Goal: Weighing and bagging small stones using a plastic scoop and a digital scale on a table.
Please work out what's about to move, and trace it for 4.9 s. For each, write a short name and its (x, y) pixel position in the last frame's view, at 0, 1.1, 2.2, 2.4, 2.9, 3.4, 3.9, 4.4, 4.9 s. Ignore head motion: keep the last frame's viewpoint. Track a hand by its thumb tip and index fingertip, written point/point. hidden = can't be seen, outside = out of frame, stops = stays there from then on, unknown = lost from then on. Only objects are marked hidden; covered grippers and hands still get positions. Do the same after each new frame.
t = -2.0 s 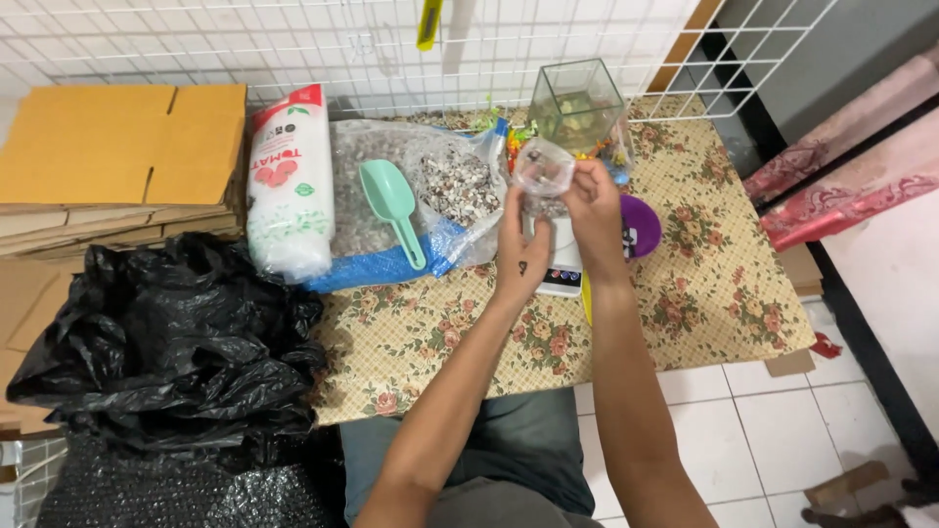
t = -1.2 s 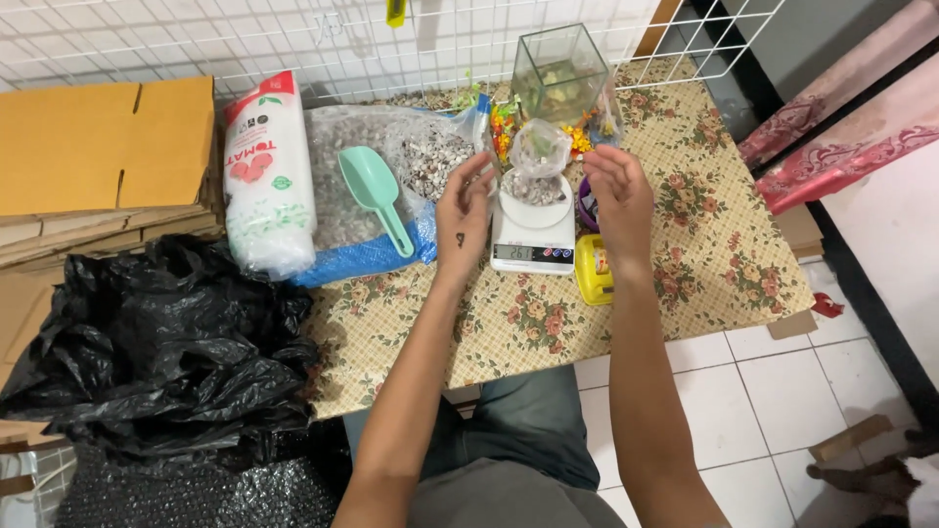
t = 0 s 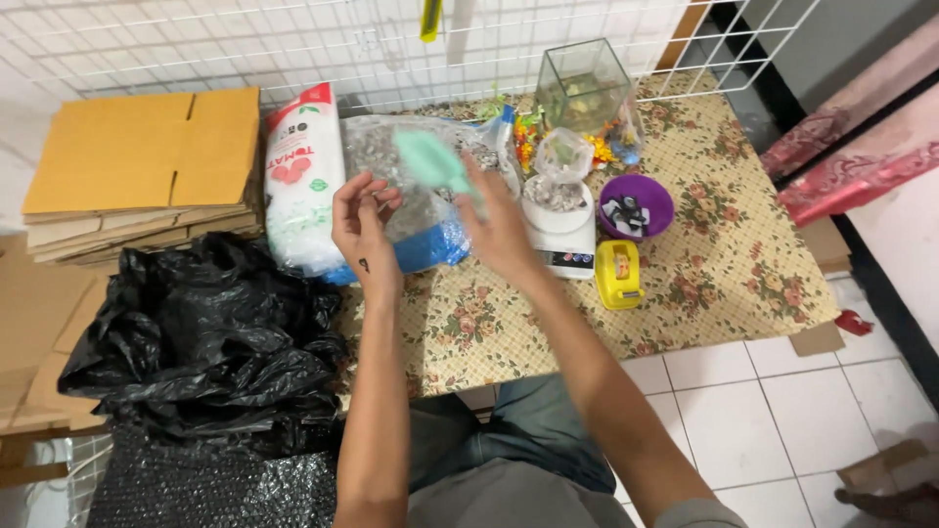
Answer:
mint green plastic scoop: (439, 166) (647, 130) (651, 203) (655, 209) (666, 197) (654, 187) (632, 184) (687, 189) (517, 178)
small clear bag of stones: (559, 173) (570, 169) (584, 193) (593, 191) (593, 194) (585, 190) (579, 187) (593, 188) (586, 189)
left hand: (364, 194)/(371, 176) (569, 146)/(566, 145) (587, 172)/(584, 175) (601, 180)/(602, 180) (575, 219)/(577, 164) (584, 219)/(567, 155) (567, 226)/(568, 163) (560, 214)/(566, 151) (419, 195)/(424, 173)
right hand: (456, 199)/(461, 153) (604, 180)/(605, 168) (621, 194)/(621, 174) (624, 188)/(620, 171) (641, 192)/(645, 176) (642, 200)/(631, 196) (652, 201)/(636, 196) (729, 205)/(711, 197) (511, 206)/(508, 188)

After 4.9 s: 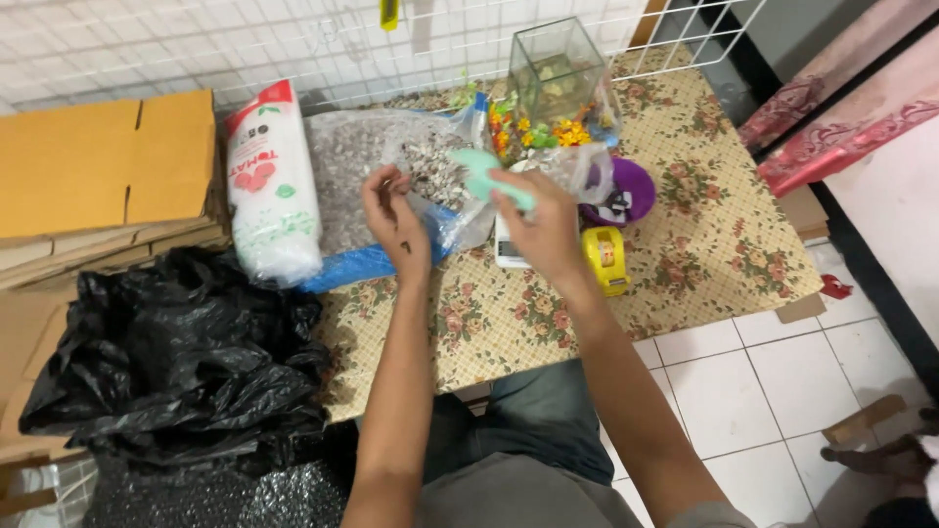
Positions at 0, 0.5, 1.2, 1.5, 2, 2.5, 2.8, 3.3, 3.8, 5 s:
mint green plastic scoop: (484, 176) (660, 150) (618, 191) (601, 184) (579, 183) (592, 179) (632, 181) (658, 162) (512, 153) (647, 167)
small clear bag of stones: (572, 172) (572, 172) (578, 172) (578, 179) (553, 176) (562, 179) stops
left hand: (390, 191)/(393, 168) (410, 188)/(422, 174) (589, 171)/(577, 157) (579, 157)/(583, 149) (518, 202)/(521, 149) (551, 203)/(551, 156) (548, 174)/(543, 175) (438, 172)/(440, 162) (389, 176)/(398, 165) (445, 181)/(463, 159)
right hand: (486, 197)/(482, 178) (713, 154)/(697, 152) (645, 187)/(633, 188) (627, 183)/(620, 176) (612, 179)/(598, 181) (637, 188)/(619, 186) (680, 186)/(659, 182) (718, 171)/(693, 164) (545, 161)/(536, 152) (690, 181)/(677, 166)

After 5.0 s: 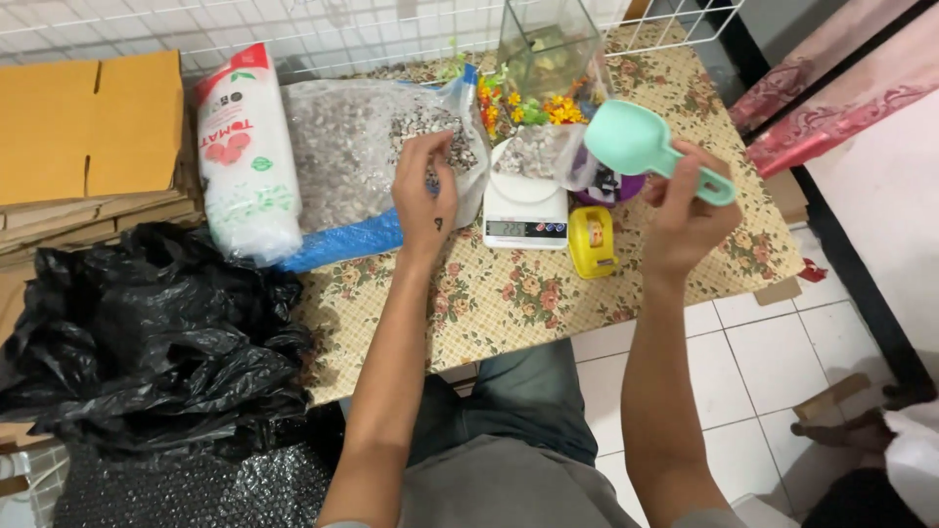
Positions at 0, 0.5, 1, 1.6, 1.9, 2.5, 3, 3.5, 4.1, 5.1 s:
mint green plastic scoop: (644, 144) (605, 168) (590, 169) (580, 161) (584, 161) (643, 151) (588, 141) (462, 138) (659, 176) (592, 175)
small clear bag of stones: (544, 154) (570, 161) (571, 161) (545, 156) (547, 156) (557, 152) (548, 167) (548, 167) (548, 167) (569, 177)
left hand: (434, 156)/(454, 132) (568, 164)/(557, 153) (520, 168)/(538, 120) (513, 189)/(532, 130) (518, 189)/(533, 118) (505, 179)/(540, 159) (389, 155)/(391, 137) (363, 156)/(372, 146) (455, 161)/(464, 154) (521, 189)/(533, 127)
right hand: (687, 158)/(674, 143) (643, 161)/(625, 164) (620, 172)/(608, 171) (622, 171)/(605, 168) (630, 174)/(612, 168) (706, 164)/(680, 157) (650, 147)/(624, 145) (470, 166)/(467, 140) (720, 183)/(700, 181) (622, 165)/(610, 170)

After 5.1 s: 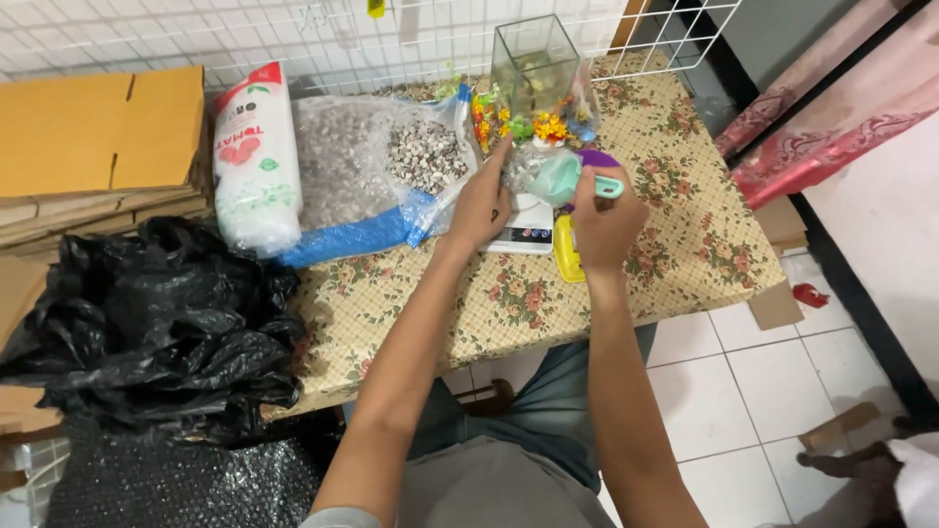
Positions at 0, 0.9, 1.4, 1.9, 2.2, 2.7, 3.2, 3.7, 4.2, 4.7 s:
mint green plastic scoop: (563, 179) (557, 171) (605, 164) (561, 142) (436, 157) (538, 131) (633, 176) (562, 181) (550, 172) (546, 174)
small clear bag of stones: (531, 172) (509, 148) (521, 148) (493, 147) (493, 147) (493, 147) (529, 146) (529, 159) (520, 160) (509, 161)
left hand: (501, 193)/(511, 136) (491, 188)/(507, 136) (494, 188)/(521, 169) (379, 141)/(386, 121) (356, 158)/(365, 143) (367, 152)/(382, 142) (544, 169)/(535, 144) (507, 164)/(521, 149) (497, 183)/(509, 157) (486, 186)/(502, 155)
right hand: (590, 169)/(580, 175) (596, 179)/(582, 175) (658, 169)/(639, 165) (610, 144)/(594, 145) (440, 170)/(437, 153) (576, 140)/(567, 133) (700, 177)/(668, 175) (583, 182)/(576, 176) stops

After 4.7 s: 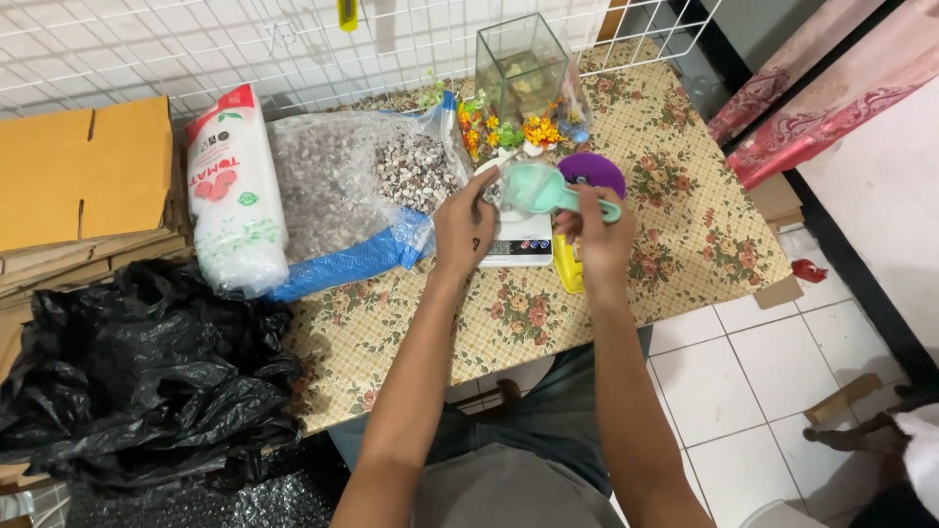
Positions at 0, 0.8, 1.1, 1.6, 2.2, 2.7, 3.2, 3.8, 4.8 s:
mint green plastic scoop: (544, 189) (624, 182) (609, 169) (437, 157) (646, 188) (577, 200) (565, 197) (551, 189) (615, 171)
small clear bag of stones: (508, 188) (504, 181) (504, 181) (504, 181) (504, 181) (529, 183) (543, 180) (523, 175) (508, 185)
left hand: (482, 204)/(497, 171) (456, 172)/(472, 147) (327, 169)/(332, 153) (332, 181)/(329, 163) (468, 181)/(478, 164) (544, 196)/(542, 182) (505, 181)/(527, 147) (489, 186)/(513, 148) (459, 193)/(489, 173)
right hand: (584, 192)/(570, 190) (688, 193)/(663, 187) (677, 181)/(649, 175) (454, 188)/(451, 166) (716, 187)/(689, 191) (609, 197)/(595, 204) (582, 201)/(579, 202) (573, 197)/(563, 195) (684, 177)/(654, 176)

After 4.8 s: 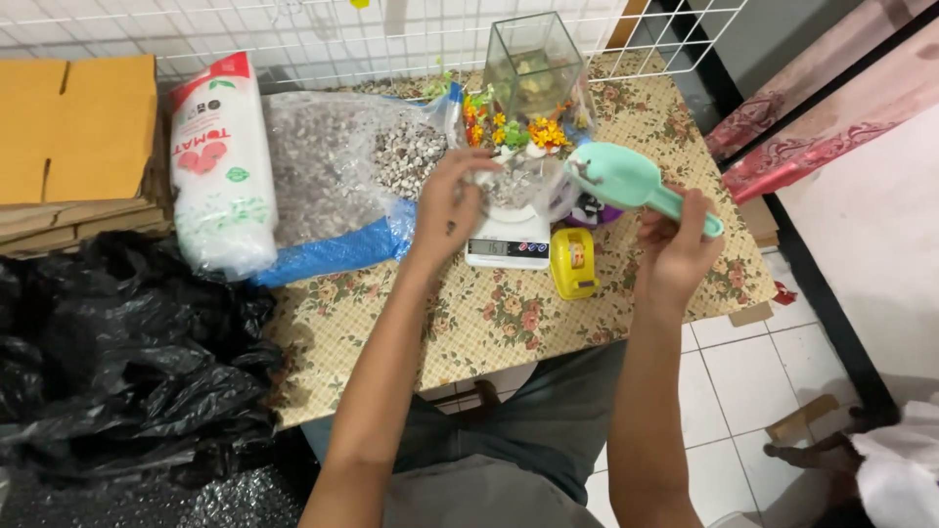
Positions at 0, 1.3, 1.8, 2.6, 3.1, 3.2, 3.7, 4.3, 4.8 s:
mint green plastic scoop: (629, 180) (425, 161) (427, 159) (622, 216) (588, 204) (582, 202) (560, 189) (609, 197) (583, 153)
small clear bag of stones: (525, 185) (537, 185) (537, 185) (549, 188) (555, 187) (544, 189) (532, 184) (540, 182) (531, 185)
left hand: (469, 189)/(503, 171) (370, 183)/(380, 148) (362, 186)/(349, 145) (575, 199)/(554, 170) (525, 169)/(535, 167) (508, 184)/(520, 163) (505, 195)/(522, 165) (505, 186)/(517, 173) (323, 165)/(331, 150)
right hand: (700, 193)/(668, 189) (420, 190)/(418, 170) (432, 199)/(428, 177) (692, 211)/(653, 215) (623, 200)/(608, 206) (613, 196)/(598, 207) (606, 187)/(583, 191) (668, 198)/(634, 199) (661, 157)/(626, 155)

